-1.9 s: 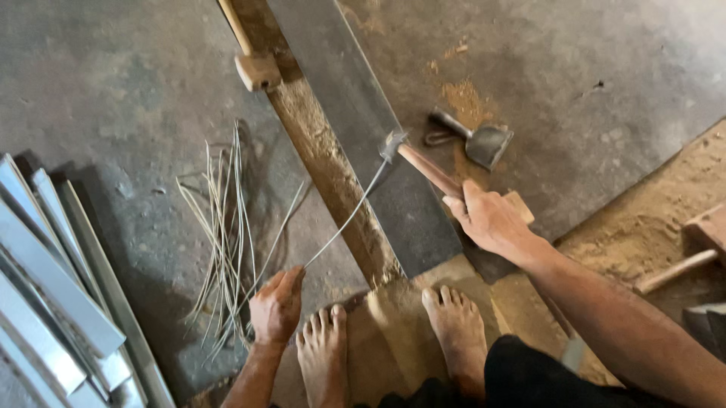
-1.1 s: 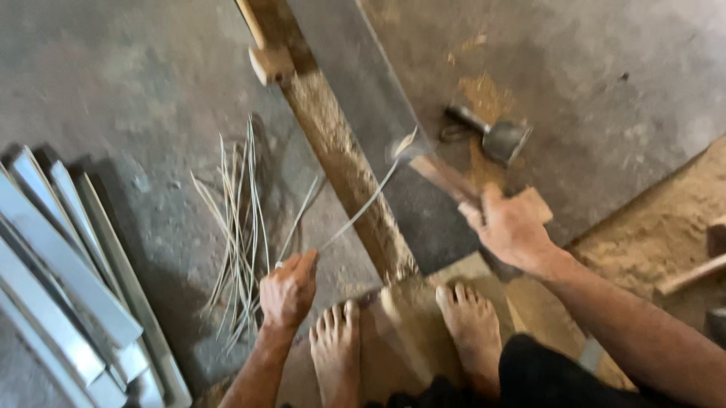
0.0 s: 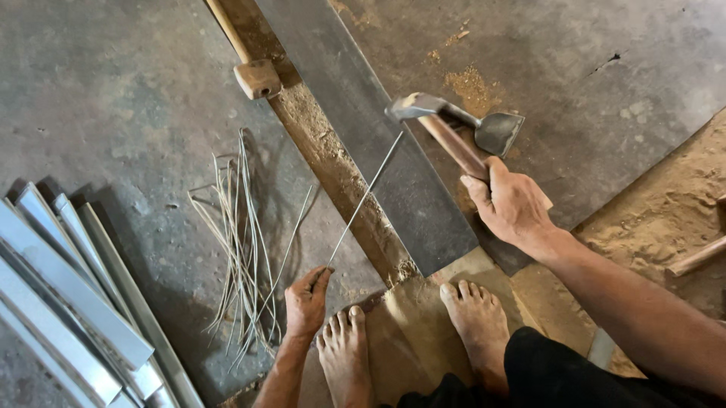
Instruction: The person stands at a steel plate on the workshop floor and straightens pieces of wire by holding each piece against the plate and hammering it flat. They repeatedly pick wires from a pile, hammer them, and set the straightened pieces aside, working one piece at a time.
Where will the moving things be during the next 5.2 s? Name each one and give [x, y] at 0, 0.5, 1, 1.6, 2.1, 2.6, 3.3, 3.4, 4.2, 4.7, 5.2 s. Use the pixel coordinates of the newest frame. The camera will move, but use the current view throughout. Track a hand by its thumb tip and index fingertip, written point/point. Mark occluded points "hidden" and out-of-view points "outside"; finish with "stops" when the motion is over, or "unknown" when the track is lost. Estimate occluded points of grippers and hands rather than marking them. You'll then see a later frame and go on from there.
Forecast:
metal hammer with wooden handle: [445, 136] [438, 165] [432, 177] [443, 158] [441, 147] [444, 151] [441, 182] [447, 184] [426, 174] [407, 159] [460, 131]
thin metal wire piece: [365, 198] [372, 189] [384, 173] [370, 199] [366, 211] [370, 202] [400, 164] [405, 158] [398, 224] [419, 217] [401, 179]
left hand: [328, 273]/[327, 268] [336, 258]/[336, 254] [348, 236]/[346, 230] [329, 273]/[329, 266] [320, 296]/[320, 289] [338, 283]/[344, 283] [365, 230]/[363, 226] [369, 224]/[367, 220] [350, 237]/[360, 232] [390, 186]/[408, 174] [392, 268]/[394, 261]
right hand: [467, 176]/[484, 172] [464, 196]/[489, 197] [463, 211]/[484, 210] [470, 196]/[487, 198] [464, 181]/[480, 176] [463, 183]/[484, 181] [473, 220]/[493, 224] [468, 212]/[489, 210] [443, 235]/[466, 226] [417, 223]/[427, 220] [444, 177]/[451, 179]

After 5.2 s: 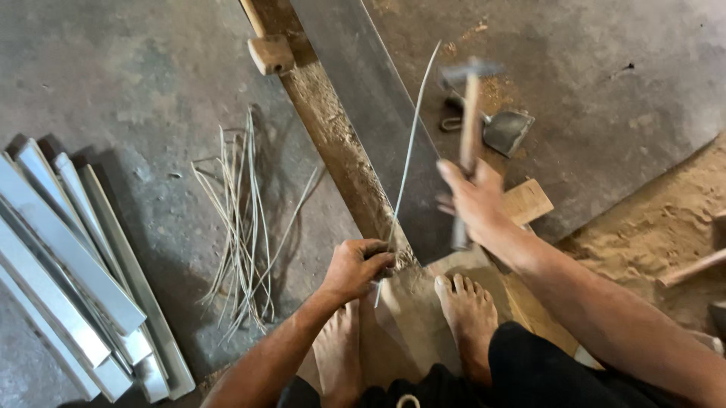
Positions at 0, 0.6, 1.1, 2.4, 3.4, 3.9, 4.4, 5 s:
metal hammer with wooden handle: [470, 127] [445, 170] [482, 123] [430, 124] [441, 149] [434, 153] [441, 120] [444, 115]
thin metal wire piece: [406, 170] [394, 194] [386, 214] [384, 228] [386, 222] [387, 222] [385, 228] [385, 228]
left hand: [389, 257]/[392, 251] [382, 260]/[383, 261] [379, 279]/[378, 281] [382, 303]/[380, 306] [382, 288]/[385, 289] [383, 288]/[385, 290] [380, 292]/[383, 295] [382, 293]/[384, 297]
right hand: [449, 171]/[455, 174] [468, 211]/[485, 214] [480, 171]/[484, 177] [448, 159]/[465, 174] [459, 188]/[474, 194] [454, 178]/[468, 186] [453, 153]/[470, 160] [457, 152]/[473, 160]

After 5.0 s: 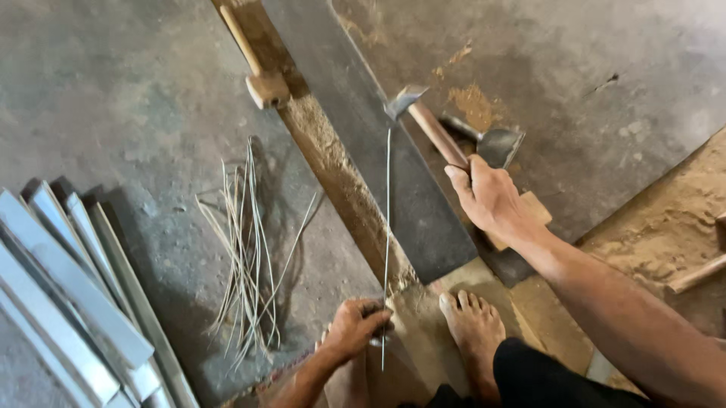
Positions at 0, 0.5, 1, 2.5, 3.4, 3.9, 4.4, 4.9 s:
metal hammer with wooden handle: [436, 134] [437, 169] [435, 197] [436, 177] [576, 186] [488, 215] [464, 208] [498, 183]
thin metal wire piece: [387, 247] [390, 223] [392, 186] [393, 219] [279, 125] [384, 201] [395, 200] [403, 214]
left hand: [387, 312]/[390, 317] [388, 286]/[390, 290] [393, 253]/[397, 258] [398, 285]/[393, 290] [148, 155]/[174, 152] [325, 179]/[329, 179] [351, 171]/[351, 173] [341, 181]/[341, 183]
right hand: [450, 169]/[467, 175] [456, 203]/[473, 207] [458, 226]/[479, 227] [456, 209]/[474, 210] [544, 231]/[547, 223] [525, 257]/[532, 256] [503, 250]/[506, 247] [521, 238]/[523, 232]

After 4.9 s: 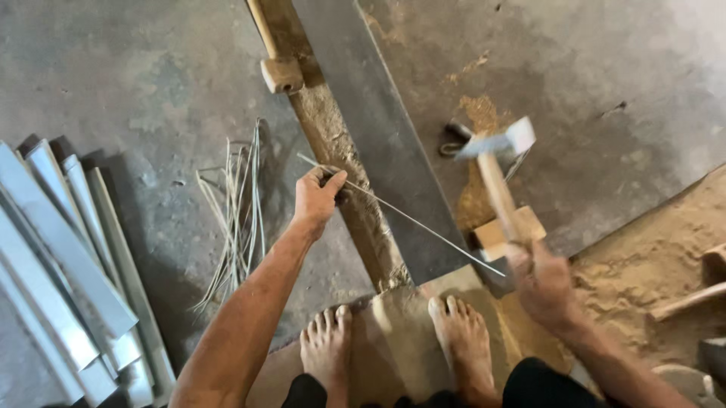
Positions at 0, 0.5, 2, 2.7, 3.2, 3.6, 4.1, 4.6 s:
metal hammer with wooden handle: [499, 193] [461, 220] [413, 161] [499, 184] [490, 201] [467, 205] [429, 176] [510, 185]
thin metal wire piece: [402, 213] [390, 208] [355, 224] [370, 284] stops
thin metal wire piece: hidden hidden hidden [252, 232] [147, 245] outside [350, 180] [388, 208]
left hand: [343, 173]/[344, 175] [344, 175]/[343, 177] [352, 248]/[377, 243] [260, 255]/[262, 247] [156, 234]/[135, 216] [1, 203]/outside [372, 197]/[383, 194] [345, 177]/[343, 175]
right hand: [515, 249]/[517, 244] [483, 264]/[495, 264] [363, 217]/[380, 218] [468, 215]/[466, 222] [453, 235]/[455, 238] [478, 247]/[489, 252] [419, 256]/[430, 243] [521, 239]/[537, 239]

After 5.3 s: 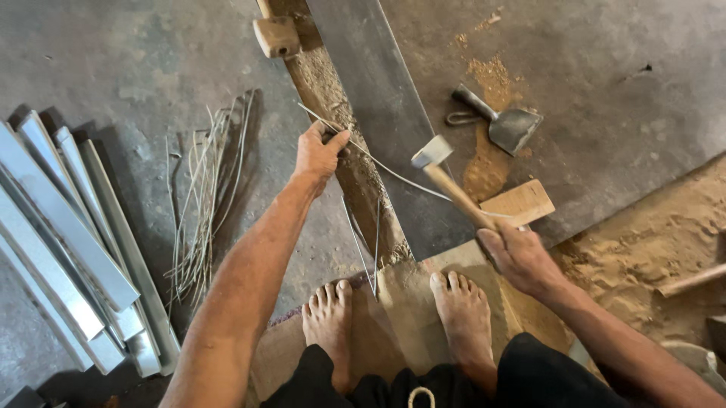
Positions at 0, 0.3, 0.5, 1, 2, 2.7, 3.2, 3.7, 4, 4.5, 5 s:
metal hammer with wooden handle: [458, 195] [534, 232] [476, 200] [450, 198] [406, 176] [368, 213] [415, 173] [507, 171] [493, 184] [525, 200] [465, 208]
thin metal wire piece: [391, 172] [397, 176] [399, 168] [388, 167] [335, 270] [263, 289] [313, 251] stops
thin metal wire piece: hidden hidden hidden hidden hidden hidden hidden [176, 210] [158, 186] [319, 161] [375, 169]
left hand: [348, 133]/[343, 134] [350, 134]/[346, 133] [341, 134]/[338, 132] [335, 130]/[332, 130] [350, 240]/[344, 239] [323, 280]/[322, 281] [248, 209]/[227, 200] [176, 213]/[171, 208] [172, 192]/[163, 175] [289, 137]/[295, 138] [375, 160]/[370, 162]
right hand: [490, 233]/[494, 239] [499, 246]/[496, 238] [491, 235]/[500, 236] [485, 233]/[493, 240] [456, 261]/[472, 248] [410, 265]/[412, 252] [410, 232]/[422, 225] [498, 171]/[486, 169] [466, 229]/[468, 233] [530, 251]/[523, 245] [487, 250]/[489, 245]

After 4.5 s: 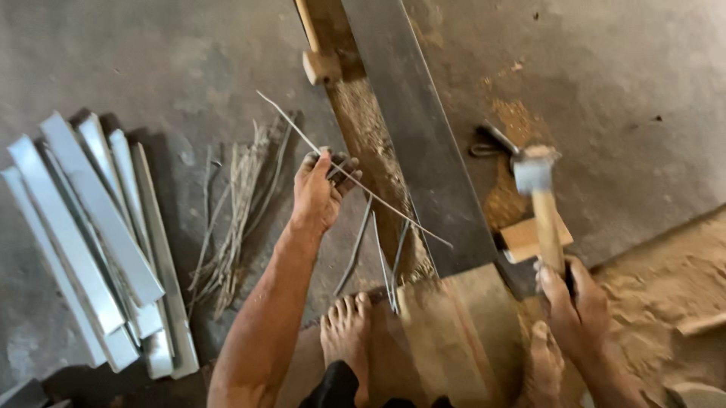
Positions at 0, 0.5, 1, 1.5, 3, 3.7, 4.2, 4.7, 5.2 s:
metal hammer with wooden handle: [547, 224] [487, 230] [482, 225] [480, 293] hidden [476, 349] [519, 225] [516, 217] [467, 239]
thin metal wire piece: [349, 177] [397, 191] [401, 187] [407, 198] hidden [394, 282] stops
thin metal wire piece: hidden hidden hidden hidden hidden [234, 204] [175, 160] [404, 193] [411, 195]
left hand: [326, 151]/[332, 152] [400, 181]/[395, 183] [411, 188]/[404, 190] [403, 182]/[399, 184] [289, 224]/[280, 214] [239, 214]/[228, 214] [181, 161]/[174, 151] [389, 171]/[388, 170] [398, 175]/[393, 175]
right hand: [553, 273]/[545, 268] [509, 270]/[510, 268] [503, 269]/[508, 273] [514, 343]/[518, 330] [408, 272]/[409, 245] [491, 334]/[484, 327] [469, 242]/[464, 245] [529, 272]/[538, 266] [483, 275]/[492, 277]

